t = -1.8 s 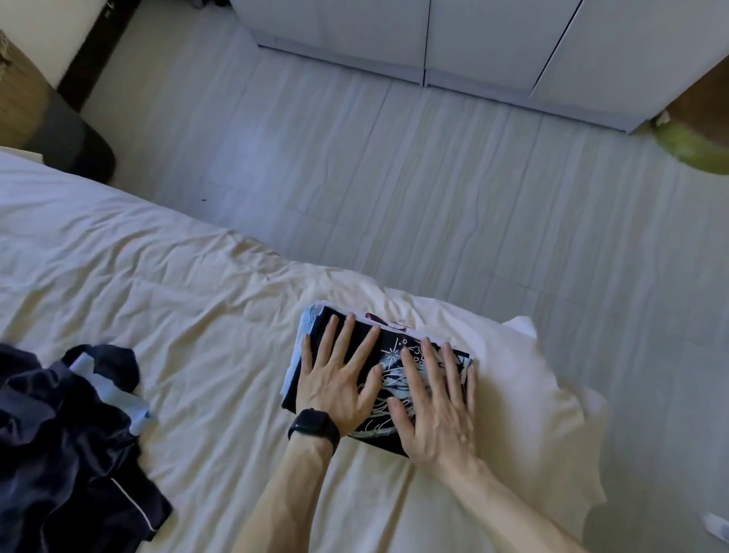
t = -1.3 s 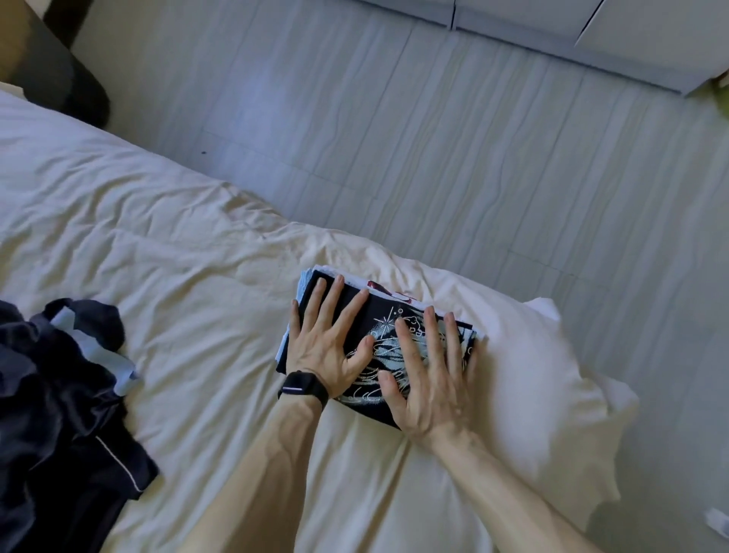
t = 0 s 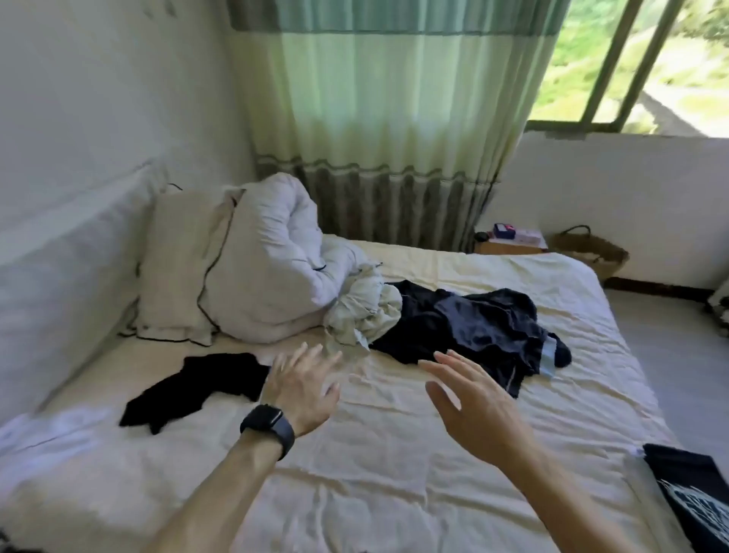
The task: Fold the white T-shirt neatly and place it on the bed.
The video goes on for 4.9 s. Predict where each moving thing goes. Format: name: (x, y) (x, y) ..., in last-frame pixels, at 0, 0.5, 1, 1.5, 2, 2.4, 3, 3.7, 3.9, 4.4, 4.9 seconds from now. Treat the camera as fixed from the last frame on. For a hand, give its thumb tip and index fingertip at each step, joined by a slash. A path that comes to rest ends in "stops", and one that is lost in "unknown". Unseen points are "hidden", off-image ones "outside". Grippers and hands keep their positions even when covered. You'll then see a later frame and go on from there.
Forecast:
white T-shirt with red lettering: (46, 445) (46, 445) (46, 445) (46, 445) (46, 445) (46, 445) (10, 437) (103, 298) (162, 294) (216, 331) (254, 290)
left hand: (339, 380)/(340, 347) (15, 524)/(11, 474) outside outside outside (3, 460)/(21, 438) outside/(2, 429) (70, 254)/(74, 254) (122, 220)/(127, 222) (194, 278)/(220, 272) (221, 224)/(230, 222)
right hand: (429, 384)/(419, 361) (205, 409)/(191, 388) (42, 382)/(32, 362) (16, 390)/(22, 372) (37, 409)/(45, 403) (70, 456)/(85, 442) (74, 449)/(90, 454) (107, 352)/(141, 352) (155, 333)/(185, 326) (229, 260)/(233, 272) (292, 236)/(306, 226)

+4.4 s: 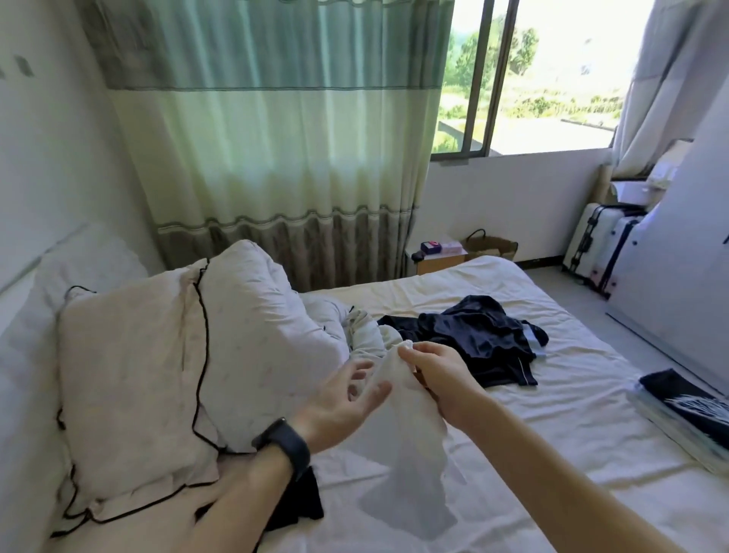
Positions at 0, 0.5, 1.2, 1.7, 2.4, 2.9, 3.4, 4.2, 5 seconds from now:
white T-shirt with red lettering: (404, 439) (421, 372) (379, 332) (404, 332) (378, 322) (332, 338) (356, 348) (388, 498) outside
left hand: (392, 386)/(374, 368) (362, 312)/(371, 307) (377, 233)/(372, 239) (368, 325)/(347, 324) (274, 236)/(272, 240) (290, 214)/(291, 218) (255, 294)/(243, 305) (267, 427)/(270, 427) outside
right hand: (398, 349)/(397, 362) (456, 301)/(456, 287) (367, 243)/(366, 235) (402, 195)/(397, 194) (465, 238)/(464, 243) (385, 271)/(400, 278) (431, 277)/(437, 292) (492, 407)/(491, 424) (607, 548)/(595, 550)

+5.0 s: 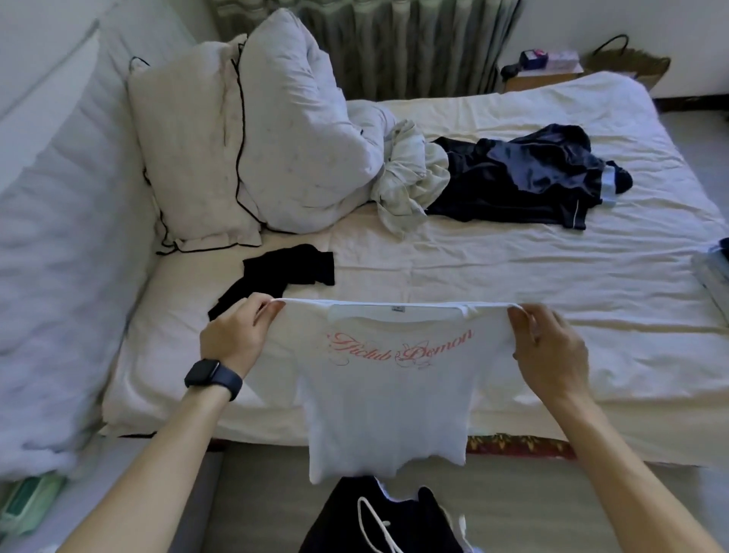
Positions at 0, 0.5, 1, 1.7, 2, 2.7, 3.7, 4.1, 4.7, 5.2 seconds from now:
white T-shirt with red lettering: (390, 385) (385, 306) (389, 338) (389, 338) (397, 327) (411, 325) (409, 329) (410, 328) (392, 326) (389, 327)
left hand: (276, 301)/(270, 306) (333, 244)/(325, 254) (371, 296)/(371, 279) (434, 306)/(425, 291) (440, 286)/(445, 272) (476, 287)/(473, 285) (480, 289)/(477, 289) (479, 286)/(478, 286) (416, 284)/(424, 282) (431, 276)/(422, 274)
right hand: (518, 310)/(513, 316) (450, 245)/(453, 257) (419, 292)/(432, 277) (477, 301)/(479, 301) (472, 288)/(475, 304) (467, 298)/(475, 312) (458, 310)/(464, 312) (468, 312)/(474, 318) (433, 321)/(432, 314) (434, 309)/(434, 312)

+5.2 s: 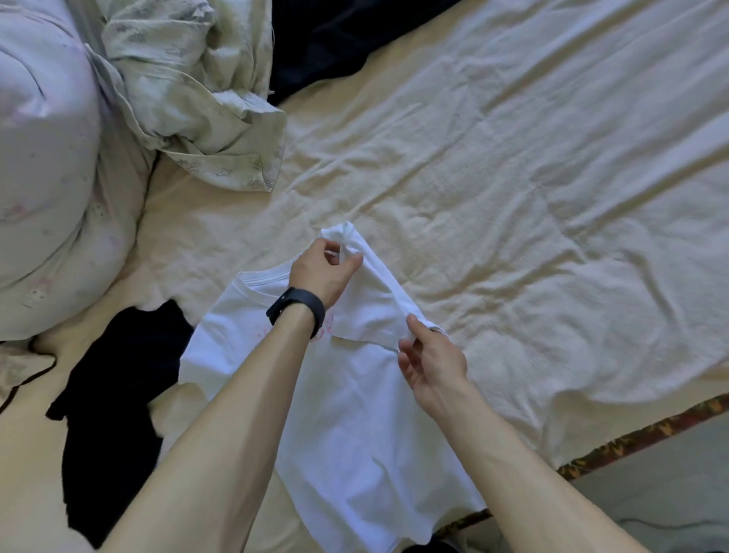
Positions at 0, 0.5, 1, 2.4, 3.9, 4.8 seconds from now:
white T-shirt with red lettering: (347, 393) (354, 385) (349, 389) (349, 391) (293, 432) (320, 417)
left hand: (361, 251)/(344, 252) (390, 233)/(376, 236) (370, 256)/(351, 255) (405, 341)/(348, 307) (242, 420)/(231, 413) (229, 423)/(240, 400)
right hand: (404, 318)/(408, 322) (403, 321)/(408, 332) (410, 315)/(415, 338) (386, 294)/(376, 252) (242, 340)/(198, 363) (207, 322)/(226, 321)

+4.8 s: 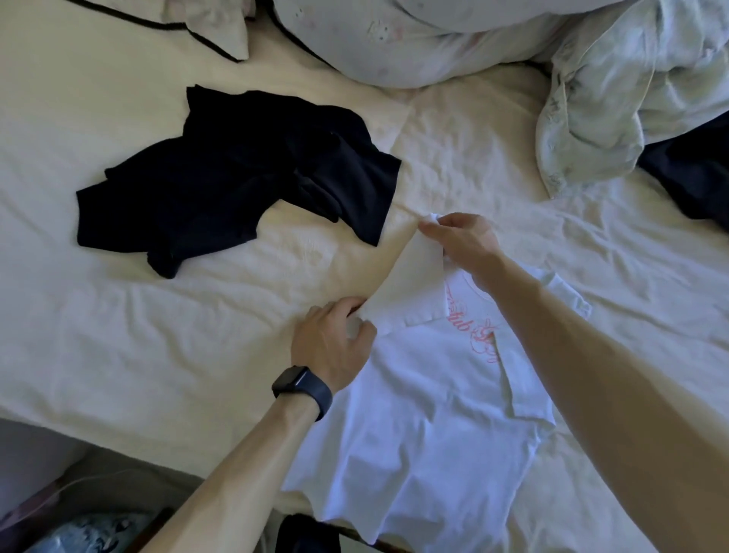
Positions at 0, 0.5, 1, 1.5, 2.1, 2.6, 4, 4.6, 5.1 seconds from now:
white T-shirt with red lettering: (431, 393) (439, 381) (444, 385) (455, 389) (445, 393) (442, 393) outside (452, 412) (455, 393)
left hand: (368, 316)/(366, 300) (395, 277)/(378, 283) (430, 231)/(414, 240) (416, 266)/(402, 244) (383, 359)/(387, 312) (307, 473)/(287, 464) outside (388, 311)/(374, 326) (407, 273)/(391, 281)
right hand: (420, 223)/(424, 236) (425, 281)/(445, 282) (422, 304)/(424, 324) (408, 324)/(411, 335) (412, 305)/(438, 269) outside outside (583, 423)/(573, 430) (594, 389)/(587, 394)

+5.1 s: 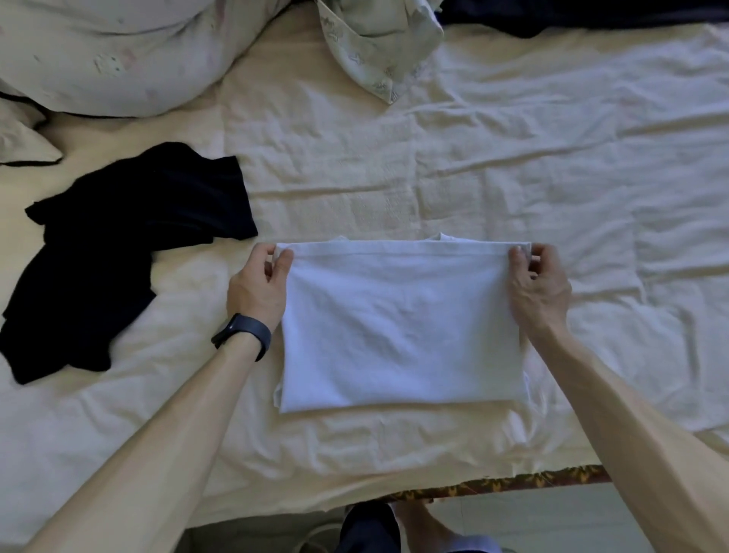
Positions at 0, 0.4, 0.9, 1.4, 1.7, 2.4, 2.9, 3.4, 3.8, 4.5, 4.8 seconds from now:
white T-shirt with red lettering: (401, 324) (401, 317) (398, 315) (398, 314) (398, 314) (398, 314) (398, 314) (383, 307) (368, 304) (339, 322) (335, 323)
left hand: (285, 247)/(281, 262) (290, 249)/(275, 258) (287, 368)/(280, 382) (378, 349)/(356, 303) (322, 323)/(311, 284) (382, 305)/(365, 264) (515, 401)/(508, 358) (462, 349)/(460, 344) (408, 375)/(409, 372) (280, 392)/(277, 389) (274, 390)/(272, 393)
right hand: (519, 246)/(519, 255) (500, 240)/(512, 245) (525, 368)/(519, 383) (443, 352)/(463, 320) (456, 317)/(475, 278) (522, 275)/(535, 237) (557, 335)/(564, 290) (495, 262)/(498, 283) (450, 260)/(451, 258) (285, 266)/(300, 271) (259, 275)/(276, 261)

